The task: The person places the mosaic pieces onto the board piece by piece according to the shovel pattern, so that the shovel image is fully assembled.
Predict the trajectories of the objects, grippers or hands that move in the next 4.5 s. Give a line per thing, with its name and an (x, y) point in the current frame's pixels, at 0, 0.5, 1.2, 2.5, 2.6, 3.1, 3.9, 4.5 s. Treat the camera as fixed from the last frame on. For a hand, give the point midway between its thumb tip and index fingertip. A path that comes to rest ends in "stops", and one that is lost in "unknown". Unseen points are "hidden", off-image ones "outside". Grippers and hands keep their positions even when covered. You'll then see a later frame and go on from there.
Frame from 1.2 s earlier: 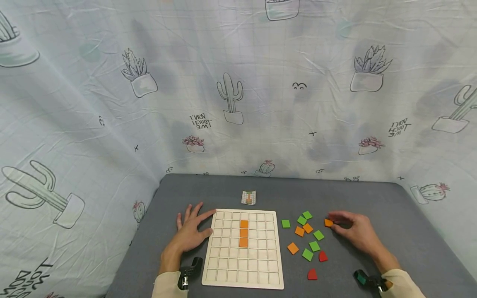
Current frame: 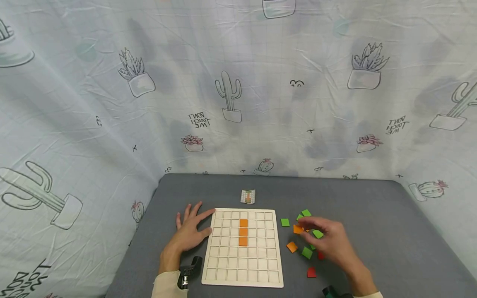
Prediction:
orange square tile: (298, 229) (278, 233) (259, 239) (244, 250) stops
right hand: (299, 231) (278, 233) (258, 240) (242, 252) (241, 252) (238, 254) (237, 255) (246, 251)

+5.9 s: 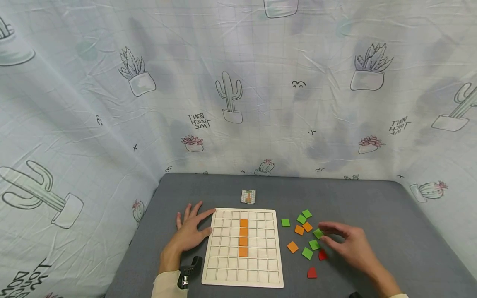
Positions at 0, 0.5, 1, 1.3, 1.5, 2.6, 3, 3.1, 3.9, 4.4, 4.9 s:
green square tile: (317, 233) (317, 233) (317, 234) (317, 234) (318, 234) (320, 234) (319, 227) (317, 226) (290, 215) (270, 207) (256, 205)
right hand: (319, 235) (320, 233) (317, 231) (316, 233) (317, 235) (320, 235) (320, 229) (319, 228) (291, 216) (270, 208) (255, 206)

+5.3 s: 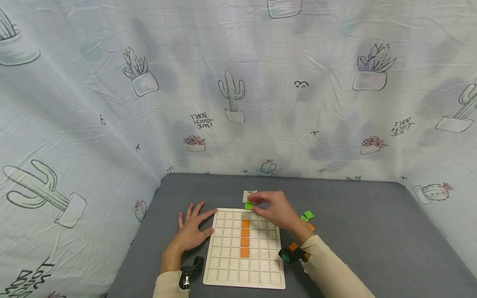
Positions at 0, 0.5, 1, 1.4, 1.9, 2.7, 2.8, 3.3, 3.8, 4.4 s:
green square tile: (249, 205) (242, 210) (239, 215) stops
right hand: (248, 206) (240, 211) (236, 214) (235, 214) (234, 215) (234, 215) (234, 215) (234, 216) (244, 214) (268, 219)

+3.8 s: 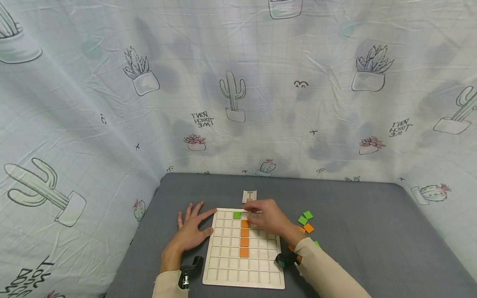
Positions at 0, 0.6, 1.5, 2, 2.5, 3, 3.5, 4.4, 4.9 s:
right hand: (243, 214) (267, 219) (306, 234) (316, 240) (316, 244) (314, 246) stops

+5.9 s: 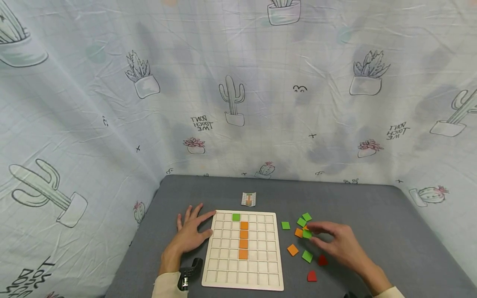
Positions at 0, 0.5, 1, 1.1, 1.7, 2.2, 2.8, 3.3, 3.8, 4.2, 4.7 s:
green square tile: (307, 234) (292, 224) (277, 215) (275, 214) (261, 210) (255, 212) (251, 214) (250, 215) (248, 214) (248, 215) (245, 217)
right hand: (308, 236) (293, 225) (278, 216) (275, 215) (261, 212) (253, 213) (249, 214) (248, 215) (246, 215) (245, 216) (242, 218)

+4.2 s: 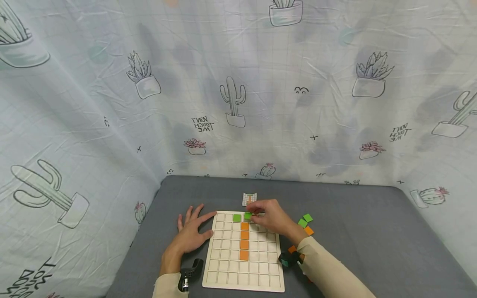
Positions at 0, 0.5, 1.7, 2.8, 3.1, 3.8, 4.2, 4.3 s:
right hand: (246, 217) (243, 219) (241, 218) (276, 227) (288, 233) (311, 248) (315, 254) (314, 254)

